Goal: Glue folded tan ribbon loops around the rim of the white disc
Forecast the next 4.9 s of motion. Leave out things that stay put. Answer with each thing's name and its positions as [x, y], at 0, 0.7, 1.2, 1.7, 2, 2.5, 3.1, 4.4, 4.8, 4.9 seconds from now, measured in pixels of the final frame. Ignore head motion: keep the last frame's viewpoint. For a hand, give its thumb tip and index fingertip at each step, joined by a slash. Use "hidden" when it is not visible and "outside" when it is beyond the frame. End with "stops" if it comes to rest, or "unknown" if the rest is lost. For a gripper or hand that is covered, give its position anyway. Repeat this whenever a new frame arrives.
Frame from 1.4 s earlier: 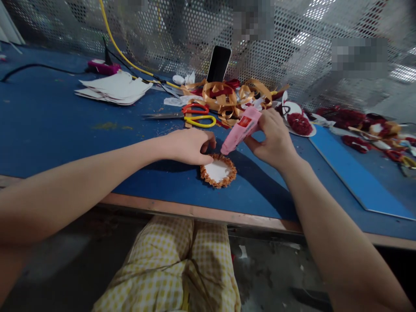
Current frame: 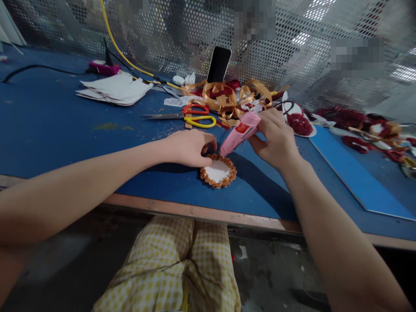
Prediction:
pink hot glue gun: [241, 132] [240, 134] [257, 113] [258, 127] [263, 133] stops
small folded tan ribbon loop: hidden hidden hidden [214, 142] [214, 140] [218, 143] [219, 156] stops
left hand: [210, 163]/[212, 153] [210, 164]/[212, 154] [214, 153]/[213, 146] [211, 141]/[212, 140] [211, 141]/[213, 142] [213, 143]/[216, 146] [215, 156]/[217, 155] [211, 153]/[216, 156] stops
right hand: [246, 131]/[243, 129] [246, 134]/[240, 130] [252, 130]/[259, 117] [250, 124]/[250, 124] [226, 138]/[224, 140] [223, 144]/[219, 145] [224, 157]/[224, 161] [223, 157]/[220, 161] stops

